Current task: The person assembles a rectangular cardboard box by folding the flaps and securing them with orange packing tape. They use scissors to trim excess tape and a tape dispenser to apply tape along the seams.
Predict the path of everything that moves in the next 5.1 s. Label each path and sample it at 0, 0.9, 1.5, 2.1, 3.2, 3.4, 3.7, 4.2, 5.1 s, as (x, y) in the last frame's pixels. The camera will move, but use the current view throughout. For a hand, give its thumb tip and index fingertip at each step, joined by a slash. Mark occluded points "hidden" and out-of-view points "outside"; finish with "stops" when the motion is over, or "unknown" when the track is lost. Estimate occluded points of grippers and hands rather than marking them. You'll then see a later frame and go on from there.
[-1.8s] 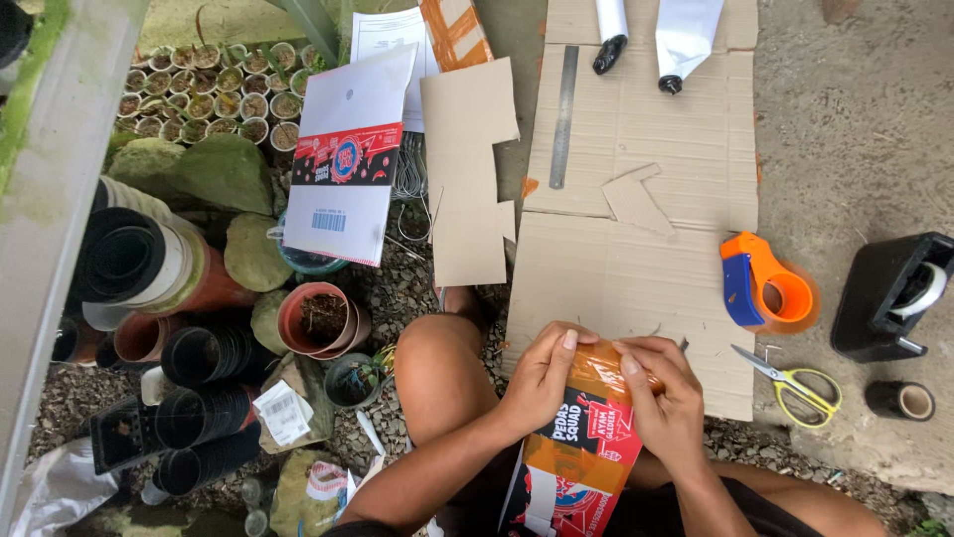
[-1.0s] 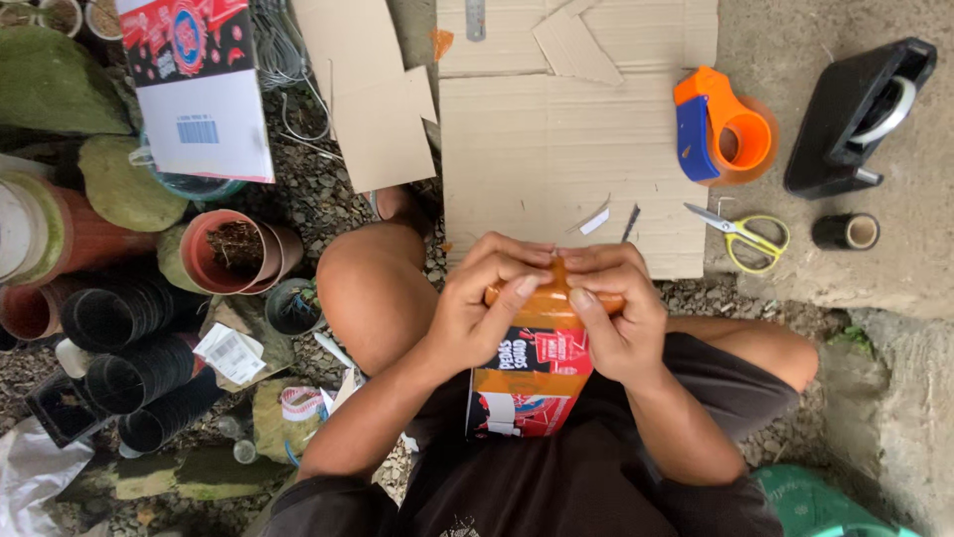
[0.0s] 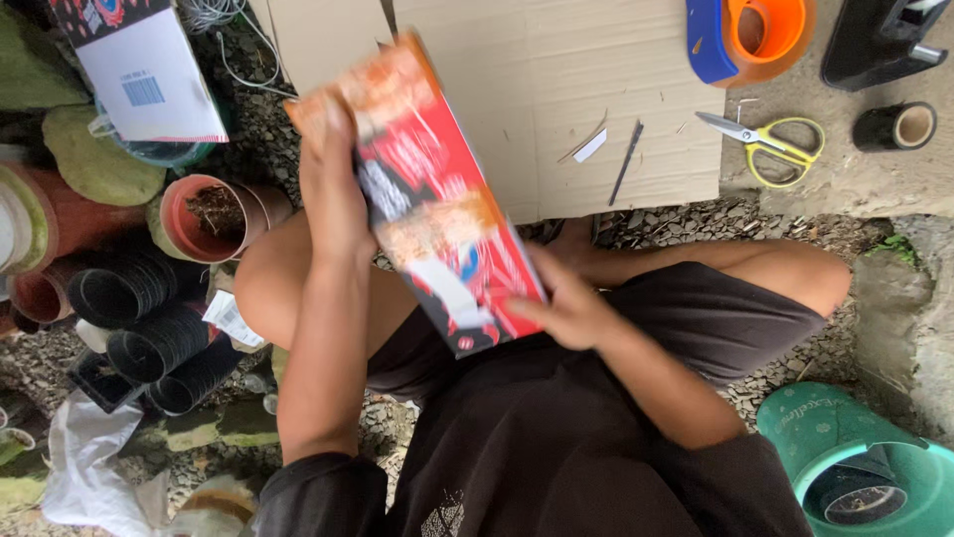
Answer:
red printed cardboard box with orange tape: (425, 201) (580, 138) (552, 78) (528, 90) (519, 233) (507, 228) (518, 240) (532, 238) (560, 109)
left hand: (330, 113)/(353, 94) (452, 157)/(482, 140) (510, 120)/(484, 31) (517, 141)/(480, 69) (469, 186)/(464, 119) (468, 227)/(455, 150) (484, 290)/(471, 194) (500, 289)/(484, 237) (514, 148)/(476, 45)
right hand: (510, 301)/(500, 248) (660, 194)/(723, 125) (569, 127)/(561, 8) (587, 64)/outside (594, 217)/(633, 119) (578, 236)/(601, 172) (584, 292)/(682, 162) (621, 331)/(630, 279) (609, 143)/(633, 134)

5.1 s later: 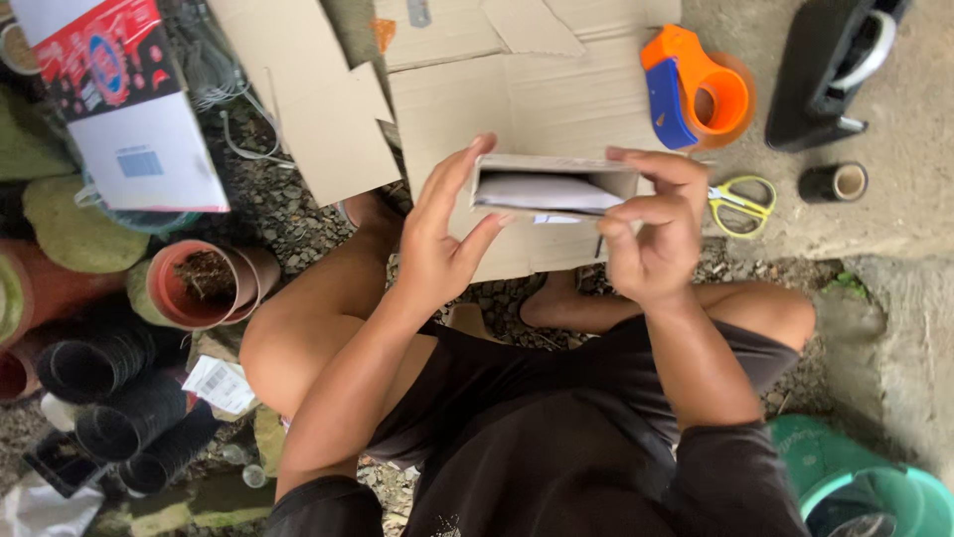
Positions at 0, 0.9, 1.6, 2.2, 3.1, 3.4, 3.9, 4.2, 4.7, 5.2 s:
red printed cardboard box with orange tape: (552, 188) (667, 90) (557, 287) (444, 245) (482, 211) (518, 245) (633, 129) (657, 138) (801, 108) (793, 138)
large notched cardboard sheet: (316, 92) (316, 92) (316, 92) (316, 92) (316, 92) (316, 92) (272, 49) (310, 8) (448, 114) (478, 130)
small L-shaped cardboard scrap: (528, 27) (528, 27) (528, 27) outside outside outside outside outside hidden hidden
left hand: (510, 219)/(478, 137) (389, 161)/(386, 167) (545, 317)/(530, 231) (448, 267)/(415, 226) (479, 243)/(452, 193) (518, 269)/(501, 202) (317, 133)/(287, 163) (381, 118)/(374, 90) (499, 202)/(494, 182) (501, 224)/(486, 194)
right hand: (596, 216)/(615, 207) (727, 122)/(783, 80) (591, 346)/(615, 264) (539, 25)/outside (570, 9)/outside (566, 269)/(540, 174) (749, 163)/(748, 115) (743, 205)/(720, 173) (762, 260)/(744, 202) (695, 287)/(697, 227)

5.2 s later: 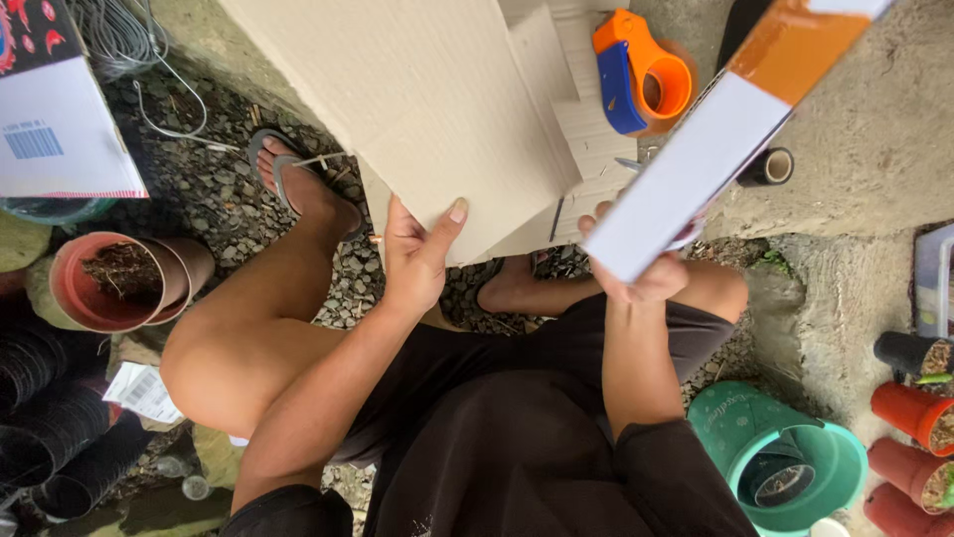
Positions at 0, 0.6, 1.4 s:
red printed cardboard box with orange tape: (730, 127) (800, 179) (706, 249)
large notched cardboard sheet: (432, 112) (421, 90) (450, 54)
left hand: (457, 210)/(440, 179) (471, 203)/(444, 163) (458, 203)/(500, 176)
right hand: (644, 268)/(645, 211) (613, 232)/(680, 183) (492, 222)/(545, 195)

